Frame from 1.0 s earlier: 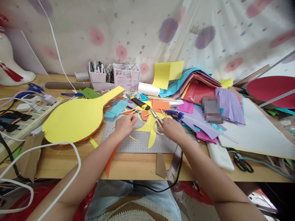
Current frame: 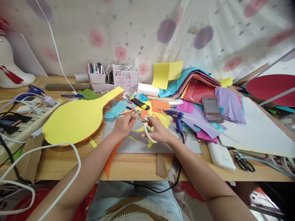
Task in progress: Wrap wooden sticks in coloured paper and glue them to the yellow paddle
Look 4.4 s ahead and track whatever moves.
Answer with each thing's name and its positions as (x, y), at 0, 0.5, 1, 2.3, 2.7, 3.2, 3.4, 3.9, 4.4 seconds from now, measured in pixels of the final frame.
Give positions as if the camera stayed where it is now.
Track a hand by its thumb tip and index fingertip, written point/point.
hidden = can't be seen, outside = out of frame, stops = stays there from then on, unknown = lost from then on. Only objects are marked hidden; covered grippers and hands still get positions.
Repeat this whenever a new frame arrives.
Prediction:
left hand: (134, 117)/(133, 121) (135, 118)/(134, 122) (136, 118)/(135, 122) (140, 117)/(141, 122) (139, 119)/(139, 124) (140, 119)/(138, 124) (139, 118)/(138, 124) (139, 120)/(137, 126) (139, 118)/(138, 123)
right hand: (143, 134)/(146, 125) (142, 135)/(146, 127) (143, 131)/(149, 126) (147, 125)/(150, 126) stops

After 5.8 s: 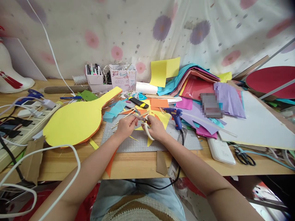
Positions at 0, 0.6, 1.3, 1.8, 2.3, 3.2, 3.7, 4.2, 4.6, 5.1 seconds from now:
yellow paddle: (77, 121) (77, 121) (77, 121) (77, 121) (70, 120) (72, 109) (85, 123) (85, 128) stops
black and yellow utility knife: (138, 103) (138, 103) (138, 103) (135, 101) (148, 93) (145, 112) (144, 111) (149, 104) (147, 115) (142, 116)
thin wooden stick: (135, 120) (135, 117) (120, 106) (123, 112) (108, 103) (95, 70) (114, 94) (134, 112) stops
left hand: (137, 119)/(136, 125) (138, 118)/(137, 124) (118, 109)/(118, 115) (122, 114)/(123, 118) (107, 106)/(109, 110) (101, 81)/(83, 82) (116, 98)/(107, 96) (133, 115)/(135, 118) (132, 114)/(135, 116) (131, 113)/(134, 117)
right hand: (144, 124)/(147, 124) (144, 124)/(148, 125) (151, 124)/(150, 116) (138, 105)/(138, 100) (147, 100)/(148, 96) (145, 115)/(148, 112) (144, 113)/(147, 110) (147, 108)/(148, 105) (145, 118)/(146, 115) (142, 119)/(144, 118)

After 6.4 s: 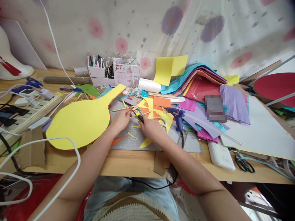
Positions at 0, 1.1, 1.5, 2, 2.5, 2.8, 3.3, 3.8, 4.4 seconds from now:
white-handled scissors: (158, 120) (154, 113) stops
black and yellow utility knife: (139, 117) (142, 112) (133, 119) (133, 118) (132, 119) stops
thin wooden stick: (130, 110) (129, 114) (129, 115) stops
curved yellow paper scrap: (148, 135) (149, 119) (152, 118) stops
left hand: (129, 112)/(131, 116) (127, 117)/(128, 116) (127, 117)/(126, 119) stops
right hand: (140, 122)/(143, 120) (142, 115)/(144, 114) (137, 124)/(135, 115) (137, 124)/(134, 115) (137, 125)/(134, 115) (137, 125)/(134, 116) (137, 125)/(133, 117) (135, 124)/(132, 116) (134, 123)/(131, 115)

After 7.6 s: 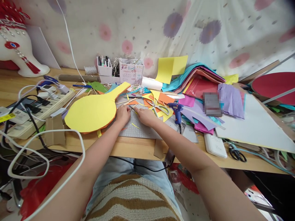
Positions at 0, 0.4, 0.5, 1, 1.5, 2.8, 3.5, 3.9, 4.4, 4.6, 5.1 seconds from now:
black and yellow utility knife: (136, 111) (134, 111) (135, 111) (135, 111) (134, 111) (140, 114) (138, 113) (139, 113) (137, 112) (140, 114) (141, 115)
right hand: (139, 114)/(135, 109) (138, 114)/(134, 108) (139, 115)/(135, 109) (137, 113)/(134, 108) (136, 113)/(133, 107) (145, 120)/(141, 112) (143, 118)/(140, 111) (145, 120)/(142, 112) (142, 117)/(139, 110) (144, 120)/(141, 113) (144, 120)/(141, 113)

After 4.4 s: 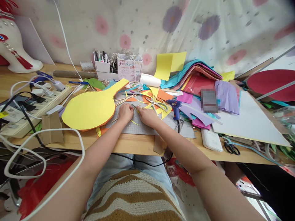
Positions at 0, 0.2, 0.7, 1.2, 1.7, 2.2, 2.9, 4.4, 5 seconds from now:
black and yellow utility knife: (136, 109) (139, 111) (140, 112) (139, 111) (140, 112) (149, 98) (151, 101) stops
thin wooden stick: (134, 107) (135, 107) (135, 108) (134, 107) (134, 107) (129, 103) (134, 113) (131, 113) (132, 110)
left hand: (132, 109)/(132, 110) (132, 109)/(132, 110) (132, 108)/(132, 110) (132, 109)/(132, 110) (132, 109)/(131, 109) (131, 104)/(130, 105) (141, 115)/(139, 113) (139, 111)/(137, 115) (138, 110)/(137, 111)
right hand: (141, 113)/(138, 107) (143, 116)/(140, 110) (144, 116)/(140, 109) (143, 116)/(140, 109) (146, 118)/(142, 111) (147, 101)/(150, 92) (140, 102)/(141, 114) (141, 104)/(140, 114) (141, 106)/(143, 113)

